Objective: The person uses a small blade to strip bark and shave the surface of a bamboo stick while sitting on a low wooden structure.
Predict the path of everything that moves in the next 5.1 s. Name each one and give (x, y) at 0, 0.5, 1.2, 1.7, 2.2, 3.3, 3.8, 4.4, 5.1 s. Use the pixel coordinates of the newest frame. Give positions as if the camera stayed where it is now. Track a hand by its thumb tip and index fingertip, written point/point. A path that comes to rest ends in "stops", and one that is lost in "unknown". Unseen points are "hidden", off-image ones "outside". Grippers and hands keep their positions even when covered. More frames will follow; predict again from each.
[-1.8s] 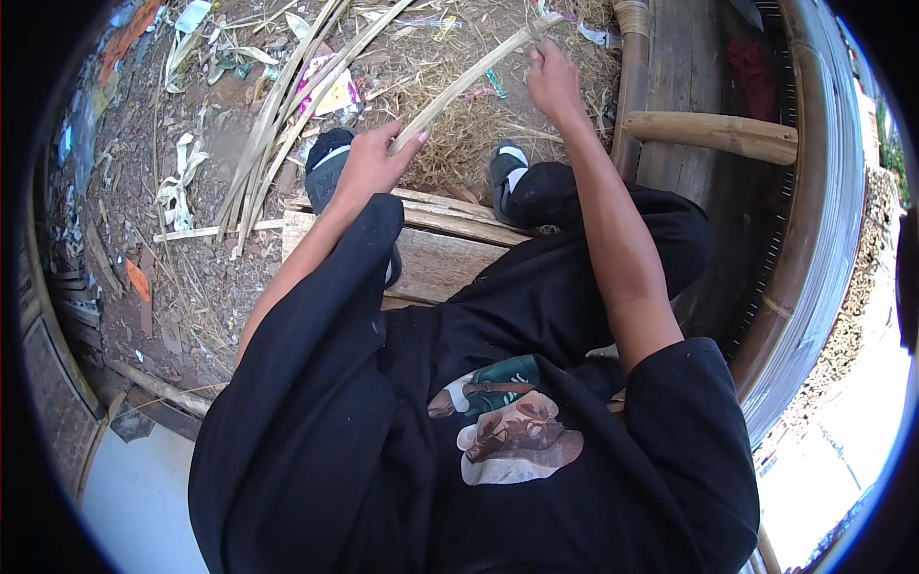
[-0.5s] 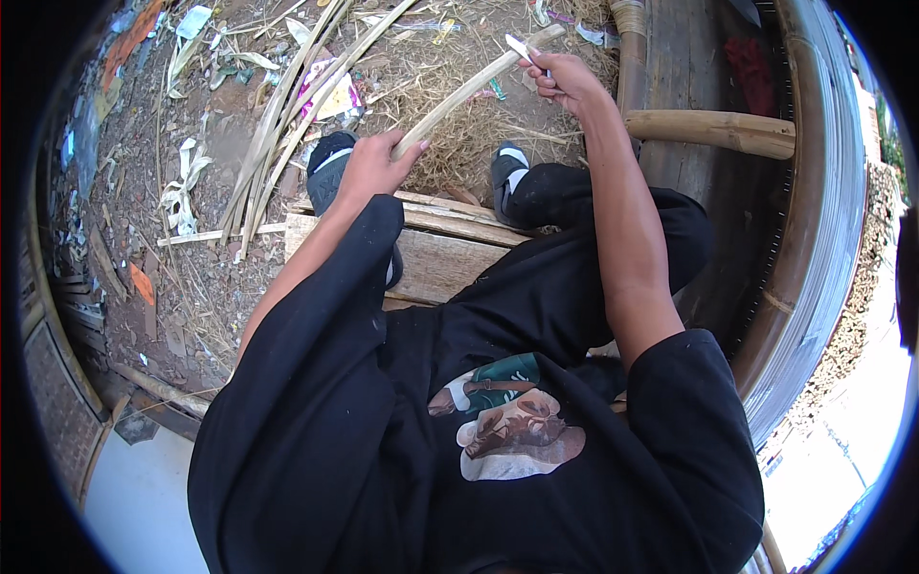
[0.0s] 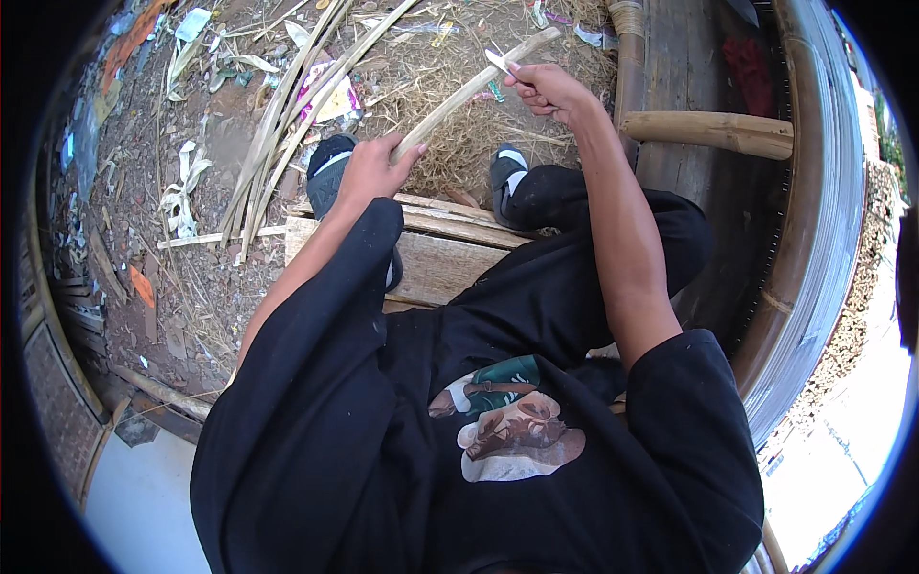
long pale bamboo strip: (468, 89) (467, 89) (463, 85) (465, 89) (460, 77) (448, 70) stops
small knife: (503, 66) (522, 56) (495, 62) (508, 60) (453, 94) (426, 104) stops
right hand: (513, 62)/(505, 80) (531, 50)/(522, 67) (514, 53)/(508, 71) (515, 54)/(508, 73) (467, 82)/(466, 108) (440, 91)/(433, 120) (430, 91)/(423, 114) (424, 100)/(427, 123) (420, 100)/(426, 119)

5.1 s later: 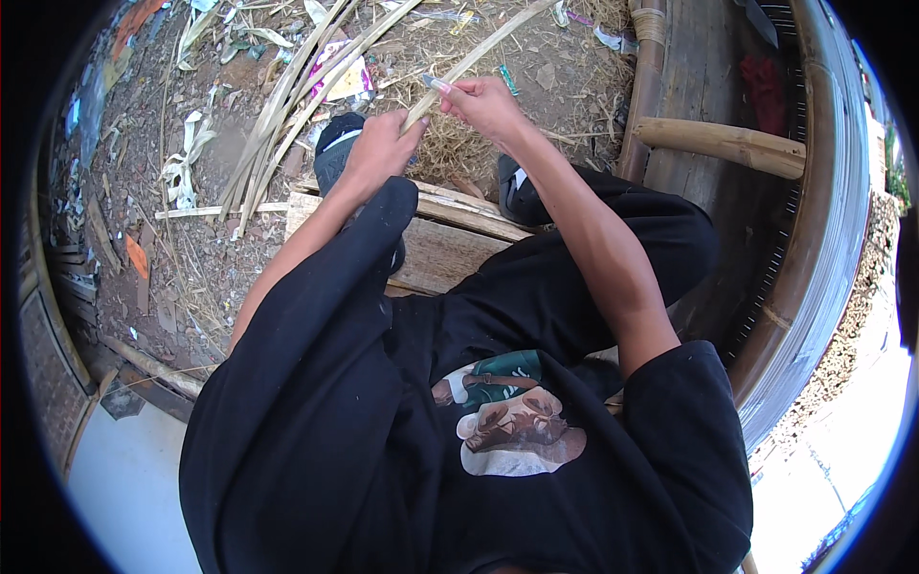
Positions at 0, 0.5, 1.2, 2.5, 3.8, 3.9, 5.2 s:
small knife: (439, 86) (438, 88) (449, 91) (456, 86) (458, 87) (459, 86) (467, 68)
right hand: (436, 86)/(440, 105) (443, 89)/(446, 107) (460, 66)/(446, 100) (446, 80)/(447, 105) (461, 72)/(458, 103) (463, 71)/(457, 100) (458, 73)/(465, 91)

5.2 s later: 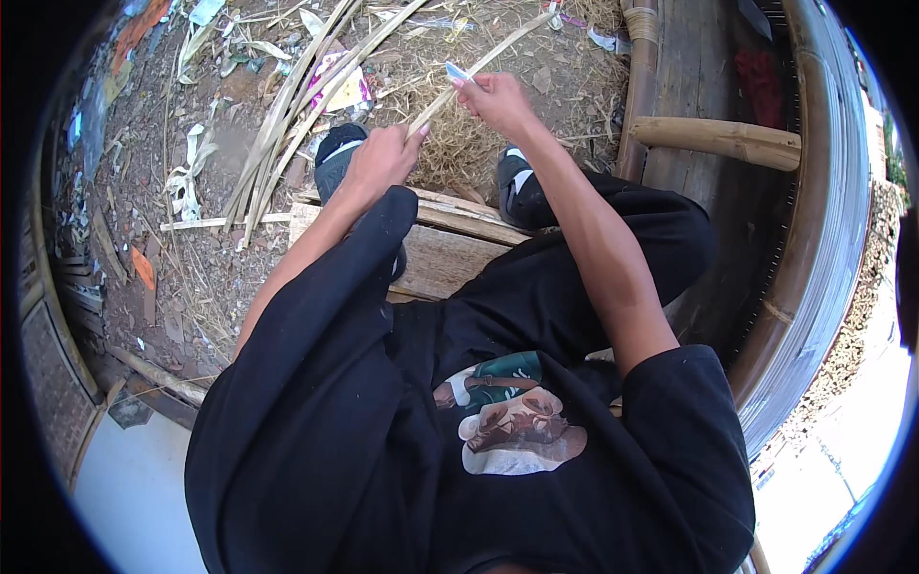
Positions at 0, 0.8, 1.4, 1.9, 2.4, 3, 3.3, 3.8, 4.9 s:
long pale bamboo strip: (472, 70) (465, 66) (464, 65) (468, 64) (466, 63) (472, 64) (468, 59) (465, 56) (443, 69)
small knife: (461, 76) (471, 71) (474, 66) (484, 56) (489, 52) (499, 48) (496, 38) (493, 42) (474, 43)
left hand: (425, 123)/(402, 149) (420, 120)/(399, 149) (420, 120)/(398, 151) (421, 120)/(396, 150) (420, 120)/(394, 151) (423, 119)/(394, 150) (421, 119)/(391, 151) (420, 122)/(392, 153) (405, 137)/(386, 165)
right hand: (452, 81)/(460, 98) (475, 69)/(460, 80) (481, 62)/(469, 76) (488, 55)/(476, 68) (498, 49)/(486, 60) (505, 43)/(495, 62) (514, 38)/(512, 47) (501, 41)/(490, 49) (472, 50)/(473, 60)

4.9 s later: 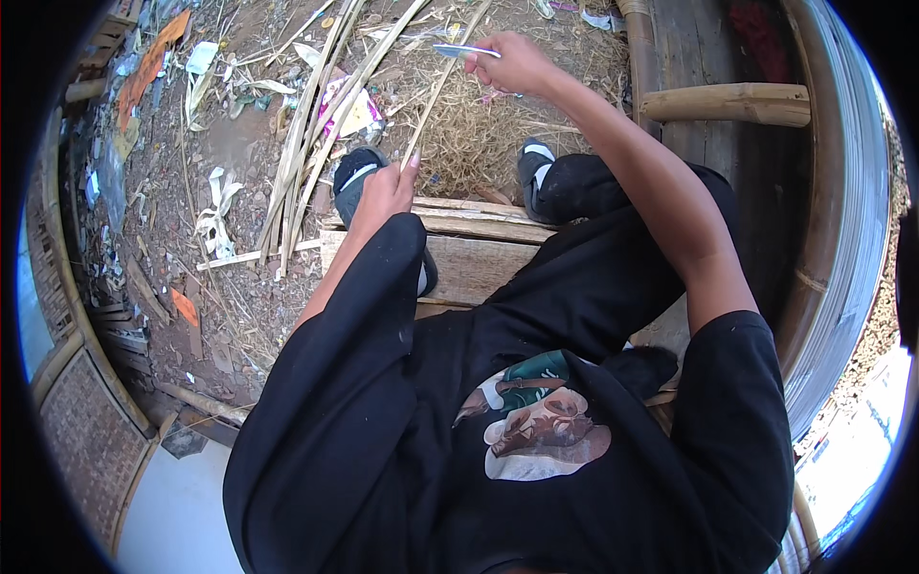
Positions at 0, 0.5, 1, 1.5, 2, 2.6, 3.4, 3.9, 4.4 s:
small knife: (465, 50) (464, 47) (470, 46) (470, 39) (477, 39) (471, 41) (484, 42) stops
right hand: (465, 58)/(469, 67) (471, 46)/(470, 62) (477, 44)/(475, 59) (479, 38)/(481, 41) (487, 35)/(480, 45) (486, 42)/(481, 45) (490, 43)/(488, 50) (480, 46)/(477, 56) (485, 50)/(491, 60)

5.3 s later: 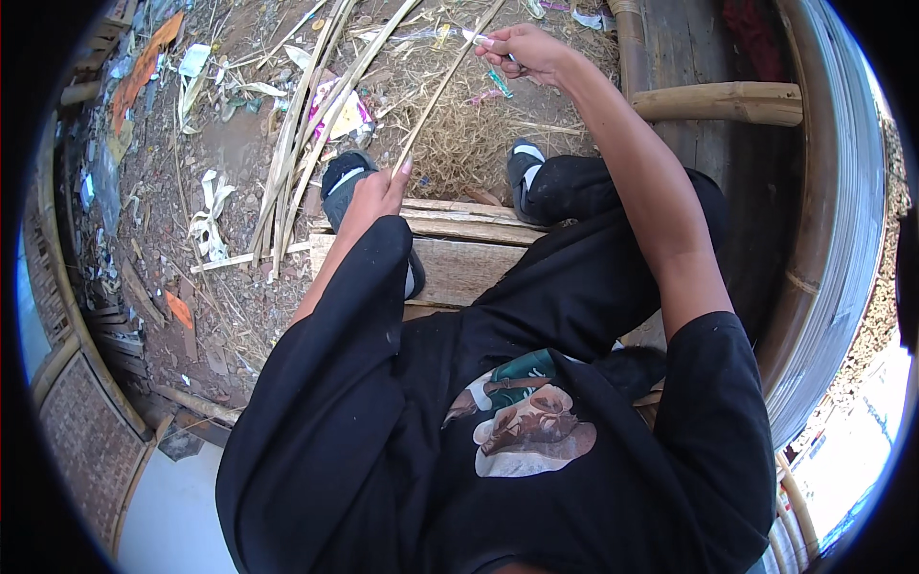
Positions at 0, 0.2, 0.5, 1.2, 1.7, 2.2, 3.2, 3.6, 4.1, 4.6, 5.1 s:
small knife: (481, 40) (477, 37) (474, 28) (473, 15) (487, 27) (487, 13) (485, 27) (489, 20) (477, 21) (496, 19) outside
right hand: (482, 38)/(474, 48) (478, 37)/(475, 47) (479, 38)/(484, 32) (481, 19)/(488, 17) (485, 27)/(481, 37) (484, 12)/(490, 10) (486, 24)/(480, 34) (486, 24)/(485, 31) (485, 23)/(488, 23) (493, 21)/(491, 32) (539, 3)/(538, 4)

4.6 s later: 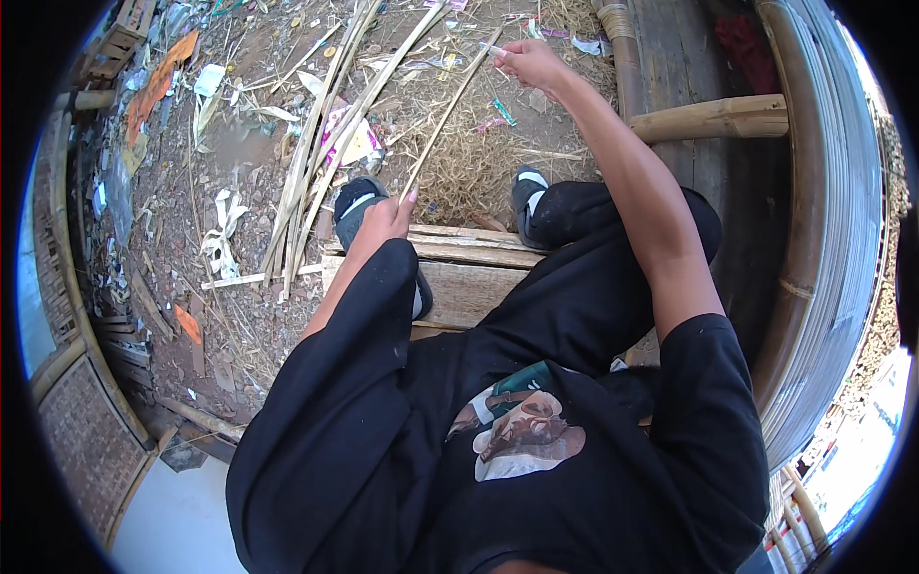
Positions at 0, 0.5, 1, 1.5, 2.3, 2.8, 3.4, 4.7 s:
long pale bamboo strip: (448, 112) (436, 114) (462, 122) (424, 120) (436, 105) (436, 116) (443, 130) (445, 122)
small knife: (494, 50) (533, 22) (515, 32) (587, 4) (467, 93) (414, 162) (420, 176) (474, 89)
left hand: (410, 189)/(398, 216) (408, 191)/(393, 220) (414, 198)/(398, 227) (398, 205)/(391, 231) (403, 187)/(405, 213) (416, 190)/(412, 206) stops
right hand: (491, 52)/(490, 63) (534, 33)/(533, 33) (505, 39)/(518, 39) (566, 18)/(578, 16) (467, 95)/(462, 109) (426, 158)/(420, 173) (428, 174)/(425, 190) (484, 80)/(482, 90)

